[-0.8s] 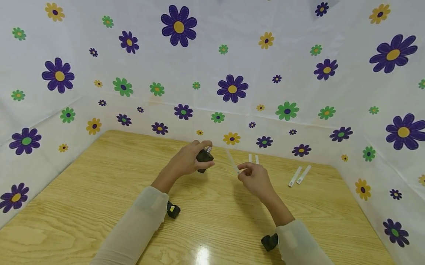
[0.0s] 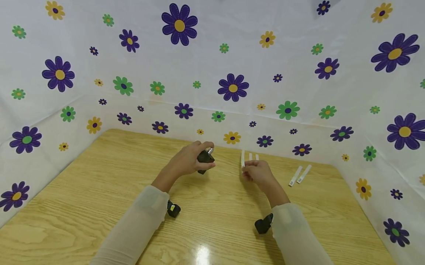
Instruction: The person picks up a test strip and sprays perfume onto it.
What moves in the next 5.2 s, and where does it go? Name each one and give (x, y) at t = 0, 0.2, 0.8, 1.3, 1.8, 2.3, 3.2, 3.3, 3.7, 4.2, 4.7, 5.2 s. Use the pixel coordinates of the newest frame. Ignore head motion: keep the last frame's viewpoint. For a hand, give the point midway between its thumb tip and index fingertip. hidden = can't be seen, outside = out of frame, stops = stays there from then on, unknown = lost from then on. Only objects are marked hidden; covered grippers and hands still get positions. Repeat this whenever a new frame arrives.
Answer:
white paper test strip: (304, 174) (304, 174) (304, 174) (304, 174) (304, 174) (304, 174) (301, 178) (301, 178) (303, 177) (298, 174) (294, 172) (287, 173)
right hand: (243, 165) (243, 164) (244, 165) (250, 166) (265, 166) (281, 168) (301, 175) (301, 176) (299, 179) (301, 179) (300, 180) (293, 178)

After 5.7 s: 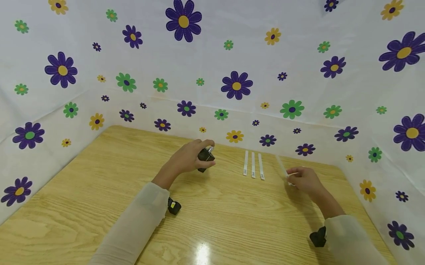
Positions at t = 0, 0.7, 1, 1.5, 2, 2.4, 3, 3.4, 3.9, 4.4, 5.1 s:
white paper test strip: (284, 169) (265, 168) (257, 168) (248, 167) (242, 169) (238, 170) (232, 170) stops
right hand: (286, 175) (268, 175) (261, 175) (254, 175) (248, 176) (244, 177) (239, 177) stops

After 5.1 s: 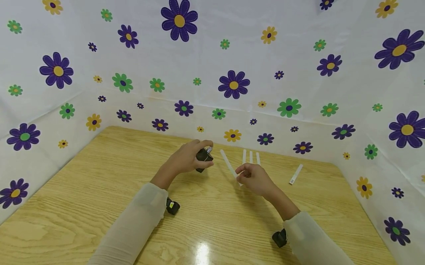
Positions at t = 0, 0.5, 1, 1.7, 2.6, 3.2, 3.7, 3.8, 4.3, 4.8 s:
white paper test strip: (230, 166) (233, 161) stops
right hand: (237, 174) (238, 169) (237, 161) (237, 160) (243, 159) (257, 160) (274, 167) (276, 169) (289, 170) (294, 172)

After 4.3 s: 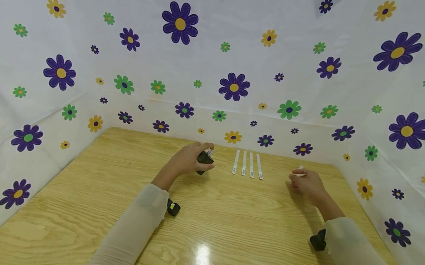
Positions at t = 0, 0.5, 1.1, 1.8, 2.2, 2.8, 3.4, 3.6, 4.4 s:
white paper test strip: (300, 169) (296, 174) (295, 174) (298, 172) (293, 167) (275, 165) (253, 166) (247, 166) (231, 169)
right hand: (290, 173) (294, 175) (294, 177) (296, 178) (291, 175) (275, 172) (256, 175) (251, 176) (237, 180)

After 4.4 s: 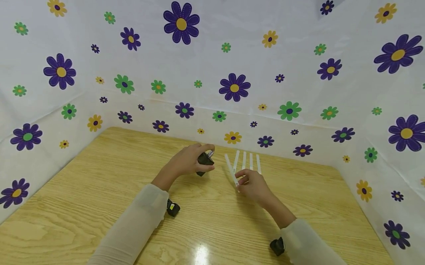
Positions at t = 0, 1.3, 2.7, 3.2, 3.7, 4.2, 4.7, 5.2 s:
white paper test strip: (232, 170) (226, 170) (226, 170) (226, 170) (229, 167) (228, 161) stops
left hand: (216, 158) (217, 158) (217, 157) (217, 157) (217, 157) (215, 155) (211, 155) (208, 155)
right hand: (237, 181) (232, 180) (231, 179) (232, 180) (233, 176) (231, 167) (231, 161) (232, 161)

